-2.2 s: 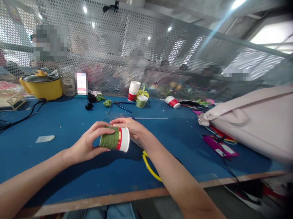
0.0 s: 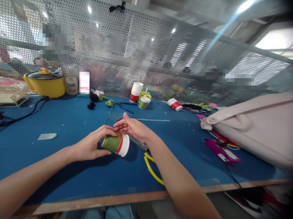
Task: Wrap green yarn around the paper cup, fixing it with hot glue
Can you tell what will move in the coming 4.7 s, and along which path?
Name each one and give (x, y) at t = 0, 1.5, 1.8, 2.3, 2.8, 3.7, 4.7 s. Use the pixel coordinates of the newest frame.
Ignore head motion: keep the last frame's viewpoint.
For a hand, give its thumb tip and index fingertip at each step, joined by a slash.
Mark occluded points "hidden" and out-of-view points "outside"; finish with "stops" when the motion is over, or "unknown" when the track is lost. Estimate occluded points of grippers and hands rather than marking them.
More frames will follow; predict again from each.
yarn-wrapped paper cup: (116, 143) (111, 138) (111, 136) (110, 130) (107, 127) stops
blue hot glue gun: hidden (128, 121) (129, 120) (135, 118) (133, 122) (131, 123) (131, 124)
green yarn strand: (108, 118) (110, 111) stops
left hand: (110, 150)/(117, 136) (108, 146)/(112, 129) (108, 144)/(112, 127) (108, 136)/(107, 123) (106, 133)/(104, 119) stops
right hand: (123, 112)/(114, 127) (134, 125)/(134, 125) (133, 126)/(133, 124) (131, 124)/(131, 125) (129, 128)/(133, 134) stops

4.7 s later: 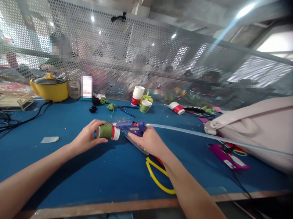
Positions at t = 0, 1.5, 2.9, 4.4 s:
yarn-wrapped paper cup: (108, 132) (107, 131) (110, 134) (112, 138)
blue hot glue gun: (132, 128) (132, 129) (132, 126) (124, 122)
left hand: (107, 139)/(108, 124) (108, 135)/(104, 126) (107, 140)/(110, 126) (107, 144)/(113, 129)
right hand: (130, 133)/(135, 139) (130, 134)/(133, 140) (131, 132)/(134, 138) (124, 118)/(127, 124)

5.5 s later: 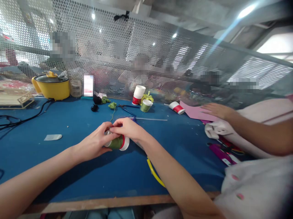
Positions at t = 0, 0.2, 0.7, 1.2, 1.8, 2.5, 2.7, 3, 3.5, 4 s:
yarn-wrapped paper cup: (118, 142) (118, 142) (117, 139) (118, 139) (119, 141) (119, 140) (119, 140) (119, 140) (119, 140) (111, 126)
green yarn strand: (113, 122) (112, 121) (120, 124) (122, 121) (122, 121) (118, 123) (118, 123) (118, 124) (117, 124) (116, 114)
left hand: (109, 147)/(121, 134) (109, 146)/(121, 135) (114, 147)/(115, 128) (115, 148)/(114, 131) (115, 150)/(117, 133) (115, 150)/(118, 131) (115, 149)/(118, 131) (115, 149)/(117, 131) (114, 148)/(118, 131) (111, 134)/(107, 120)
right hand: (110, 130)/(112, 130) (111, 131)/(114, 131) (121, 121)/(123, 121) (123, 119)/(123, 115) (121, 118)/(122, 117) (118, 124)/(119, 122) (118, 124)/(119, 123) (118, 125)/(119, 124) (118, 126)/(118, 125) (127, 109)/(122, 122)

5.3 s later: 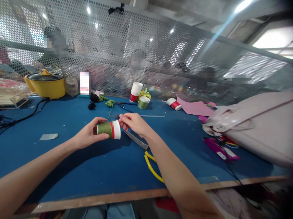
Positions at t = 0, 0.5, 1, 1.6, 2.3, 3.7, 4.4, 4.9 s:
yarn-wrapped paper cup: (109, 130) (113, 138) (114, 142) (117, 145) (112, 135) (104, 126) stops
blue hot glue gun: (117, 117) (117, 117) (117, 117) (117, 117) (127, 117) (129, 120) (127, 123) (127, 125)
green yarn strand: (111, 116) (112, 124) (112, 125) (112, 119) (111, 112) stops
left hand: (109, 135)/(107, 122) (112, 147)/(113, 128) (111, 152)/(115, 127) (113, 155)/(119, 132) (109, 143)/(111, 130) (102, 133)/(102, 120) stops
right hand: (118, 117)/(120, 124) (114, 125)/(114, 126) (113, 129)/(116, 133) (114, 123)/(114, 120) (132, 119)/(134, 120) (124, 126)/(127, 130) (123, 128)/(126, 132) (124, 130)/(128, 135)

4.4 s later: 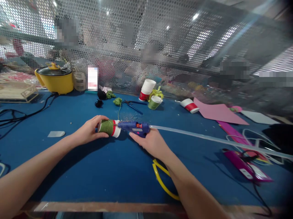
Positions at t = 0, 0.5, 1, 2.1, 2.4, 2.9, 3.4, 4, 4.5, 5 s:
left hand: (108, 134)/(109, 121) (108, 134)/(108, 121) (108, 135)/(110, 123) (107, 136)/(111, 125) (107, 136)/(111, 125) (108, 136)/(110, 124) (108, 135)/(108, 123) (107, 135)/(109, 123) (106, 137)/(111, 125) (106, 137)/(112, 126)

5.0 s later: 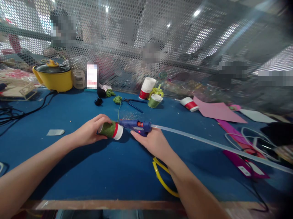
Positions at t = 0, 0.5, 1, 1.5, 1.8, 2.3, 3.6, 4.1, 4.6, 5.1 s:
yarn-wrapped paper cup: (111, 130) (112, 130) (110, 128) (111, 128) (111, 128) (112, 127) (119, 144) (119, 150) (122, 151) (123, 148)
blue hot glue gun: (138, 126) (137, 126) (139, 124) (140, 113) (136, 113) (132, 114) hidden hidden hidden hidden
green yarn strand: (119, 112) (119, 112) (119, 112) (119, 112) (119, 112) (119, 112) (126, 121) (129, 122) (127, 121) (125, 121)
left hand: (107, 135)/(112, 125) (106, 136)/(113, 125) (107, 134)/(110, 123) (108, 134)/(109, 122) (109, 134)/(110, 123) (108, 134)/(111, 122) (117, 150)/(117, 136) (121, 148)/(115, 145) (121, 154)/(116, 144) (120, 156)/(118, 141)
right hand: (133, 131)/(135, 134) (133, 131)/(135, 134) (132, 131)/(137, 137) (136, 115)/(139, 122) (136, 113)/(139, 120) (129, 110)/(128, 116) (125, 114)/(128, 120) (130, 110)/(131, 117) (126, 112)/(128, 119) (121, 117)/(125, 122)

